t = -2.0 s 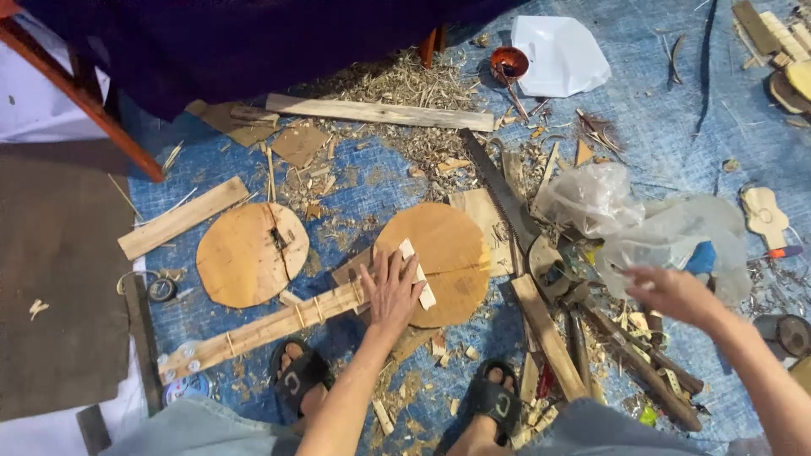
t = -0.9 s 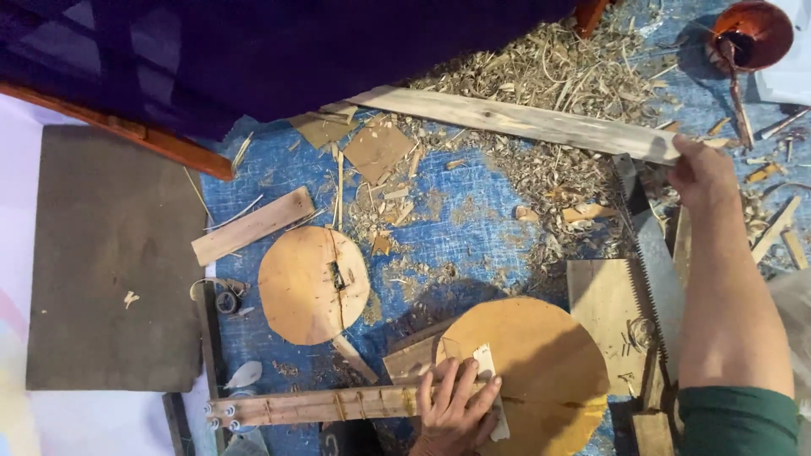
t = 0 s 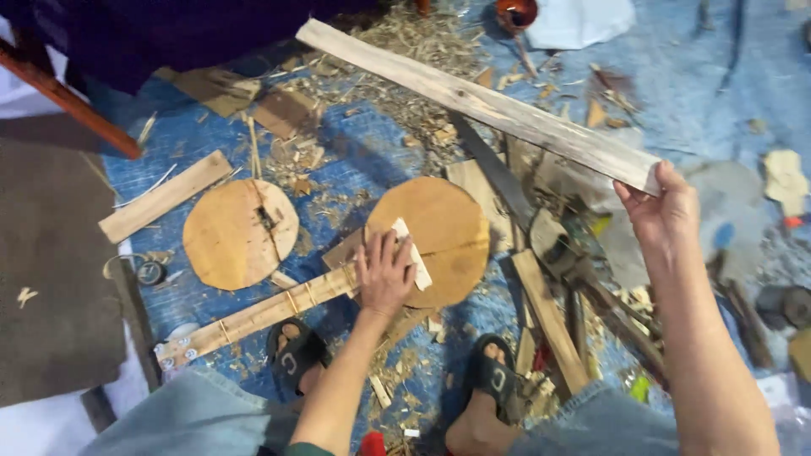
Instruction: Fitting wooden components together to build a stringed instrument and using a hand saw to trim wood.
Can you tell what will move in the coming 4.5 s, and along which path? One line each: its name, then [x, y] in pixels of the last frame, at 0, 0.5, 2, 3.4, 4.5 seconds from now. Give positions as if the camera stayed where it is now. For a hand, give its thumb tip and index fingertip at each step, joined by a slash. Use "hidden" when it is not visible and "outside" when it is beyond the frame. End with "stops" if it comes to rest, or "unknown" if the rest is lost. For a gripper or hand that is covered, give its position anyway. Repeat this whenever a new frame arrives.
long pale wooden plank: [482, 104] [643, 198] [552, 208] stops
round wooden soundboard with slot: [241, 234] [241, 234] [356, 198] [469, 276] [476, 241]
wooden instrument body with fretted neck: [335, 284] [369, 279] [316, 338] [316, 338] [356, 276]
left hand: [415, 262]/[409, 238] [388, 293]/[369, 264] [282, 209]/[274, 229] [385, 240]/[392, 238] [314, 271]/[302, 267]
right hand: [658, 162]/[657, 161] [800, 315]/[803, 295] [647, 252]/[637, 220] [555, 261]/[567, 228] [543, 238]/[547, 223]

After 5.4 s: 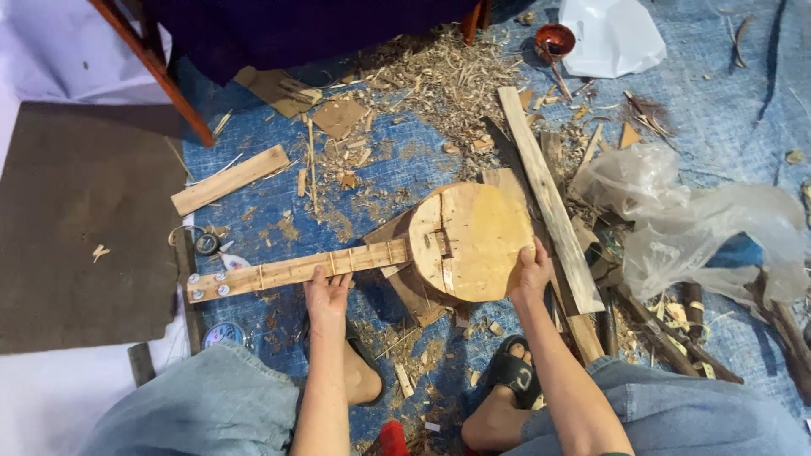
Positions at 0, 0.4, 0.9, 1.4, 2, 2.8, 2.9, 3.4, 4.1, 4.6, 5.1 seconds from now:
long pale wooden plank: [549, 199] [549, 199] [549, 199] [549, 199] [549, 199] [549, 199] [549, 199] [549, 199] [549, 199] [544, 174] [608, 178]
round wooden soundboard with slot: [471, 242] [463, 242] [455, 242] [451, 241] [455, 237] stops
wooden instrument body with fretted neck: [365, 257] [357, 259] [351, 261] [337, 262] [349, 256] stops
left hand: [320, 266]/[307, 264] [312, 268]/[300, 267] [305, 270]/[296, 269] [394, 238]/[378, 224] [399, 236]/[385, 215] [397, 235]/[385, 213] [397, 235]/[385, 213] [403, 229]/[384, 214] [444, 238]/[421, 203] stops
right hand: [525, 246]/[536, 238] [512, 249]/[527, 239] [489, 250]/[519, 238] [485, 247]/[514, 236] [497, 244]/[520, 228] [513, 247]/[517, 245] [513, 247]/[517, 244] [513, 249]/[514, 243] [548, 237]/[566, 233] [550, 272]/[576, 259] [584, 275]/[621, 261]

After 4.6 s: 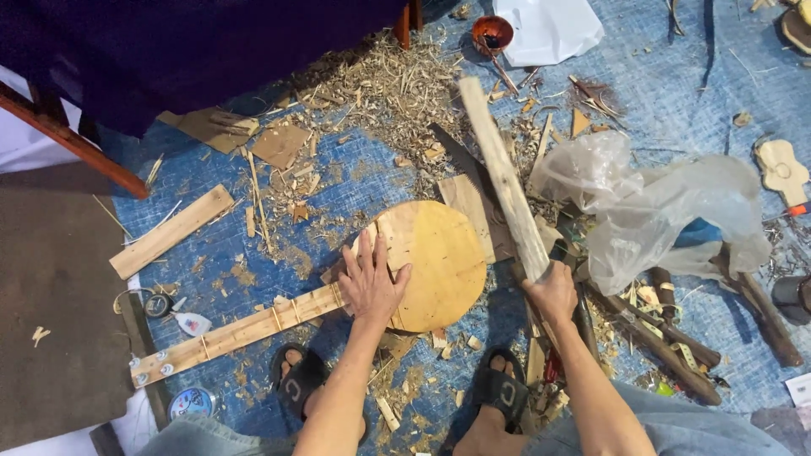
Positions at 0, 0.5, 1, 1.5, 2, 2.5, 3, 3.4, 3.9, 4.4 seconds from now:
long pale wooden plank: [506, 181] [569, 179] [569, 194] stops
short brown wooden board: [547, 328] [547, 328] [551, 321] [515, 322] [500, 329] [495, 349] [490, 356] [491, 362] [482, 353] [482, 353]
left hand: [409, 269]/[379, 236] [409, 269]/[380, 236] [410, 270]/[381, 236] [408, 268]/[379, 236] [407, 268]/[378, 237] [407, 269]/[377, 237] [407, 268]/[378, 235] [408, 268]/[379, 235] [409, 268]/[380, 237] [428, 215]/[414, 204]
right hand: [524, 283]/[549, 265] [559, 280]/[592, 260] [540, 329]/[563, 316] [486, 294]/[511, 272] [487, 287]/[495, 267] [480, 287]/[477, 278] [478, 321]/[483, 300] [473, 313]/[479, 295] [459, 294]/[461, 298] [460, 293]/[462, 299]

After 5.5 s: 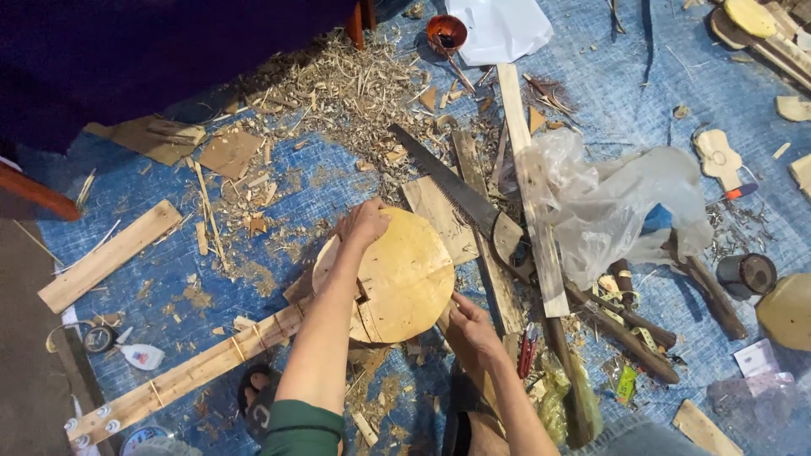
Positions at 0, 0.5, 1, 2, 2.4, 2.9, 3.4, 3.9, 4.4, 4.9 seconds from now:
round wooden soundboard with slot: [385, 275] [386, 275] [382, 274] [375, 259] [371, 261] [374, 262] [374, 263] [380, 272] [369, 274] [369, 274]
wooden instrument body with fretted neck: [270, 332] [263, 338] [253, 352] [257, 380] [254, 383] [255, 375] [250, 377] [246, 359] [251, 396] [251, 396]
short brown wooden board: [466, 358] [466, 358] [466, 358] [466, 358] [466, 358] [466, 358] [460, 360] [453, 417] stops
left hand: [388, 216]/[387, 211] [377, 229]/[359, 198] [322, 272]/[305, 277] [313, 272]/[300, 272] [315, 272]/[301, 271] [318, 272]/[300, 270] [319, 272]/[302, 270] [323, 274]/[305, 270] [312, 273]/[288, 262] outside/[532, 446]
right hand: [456, 311]/[454, 291] [435, 298]/[442, 290] [430, 290]/[440, 284] [431, 268]/[436, 261] [473, 249]/[476, 229] [506, 317]/[498, 294] [424, 325]/[439, 279] [481, 323]/[476, 303] unknown

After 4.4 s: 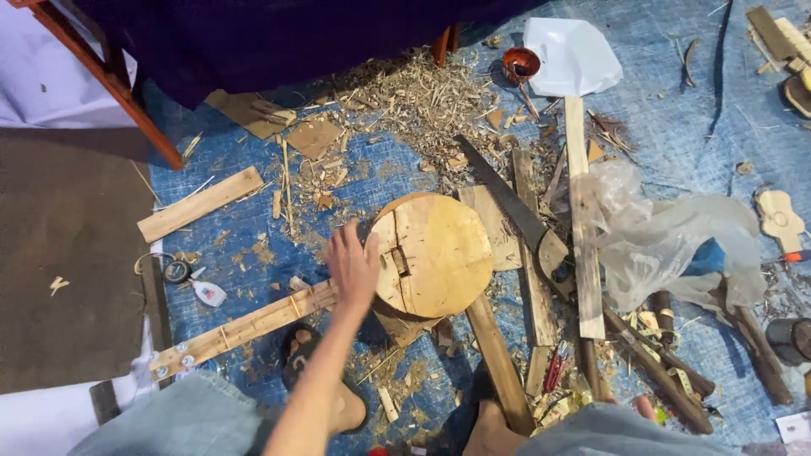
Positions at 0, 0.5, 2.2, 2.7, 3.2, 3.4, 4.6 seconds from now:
wooden instrument body with fretted neck: [316, 298] [316, 298] [316, 298] [316, 298] [342, 305] [348, 306] [315, 290]
left hand: [378, 236]/[359, 223] [545, 448]/[559, 422] unknown

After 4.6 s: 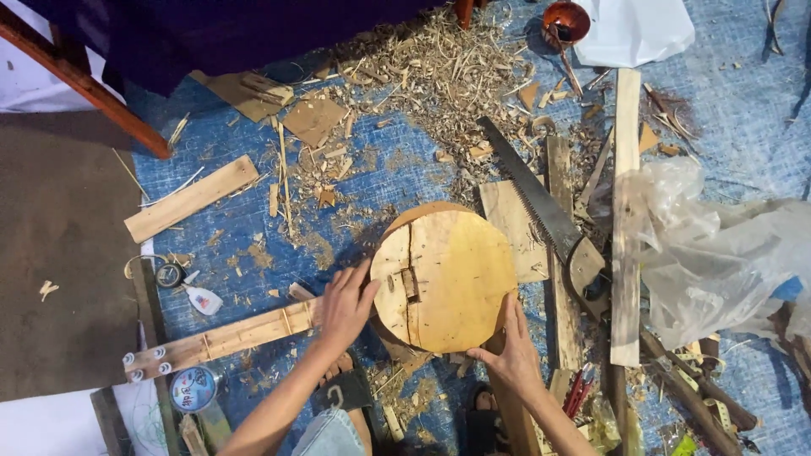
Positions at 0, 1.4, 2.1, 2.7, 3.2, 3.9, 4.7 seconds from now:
wooden instrument body with fretted neck: [304, 315] [314, 318] [315, 316] [312, 316] [313, 313] [329, 299] [329, 299]
left hand: [378, 283]/[366, 258] [379, 266]/[373, 236] [381, 267]/[378, 238] [380, 263]/[378, 237] [361, 316]/[360, 288] [316, 309]/[336, 262] [478, 312]/[483, 273]
right hand: [466, 353]/[511, 294] [485, 312]/[524, 274] [495, 289]/[518, 260] [486, 293]/[518, 264] [487, 293]/[517, 264] [495, 299]/[524, 271] [511, 311]/[527, 293]

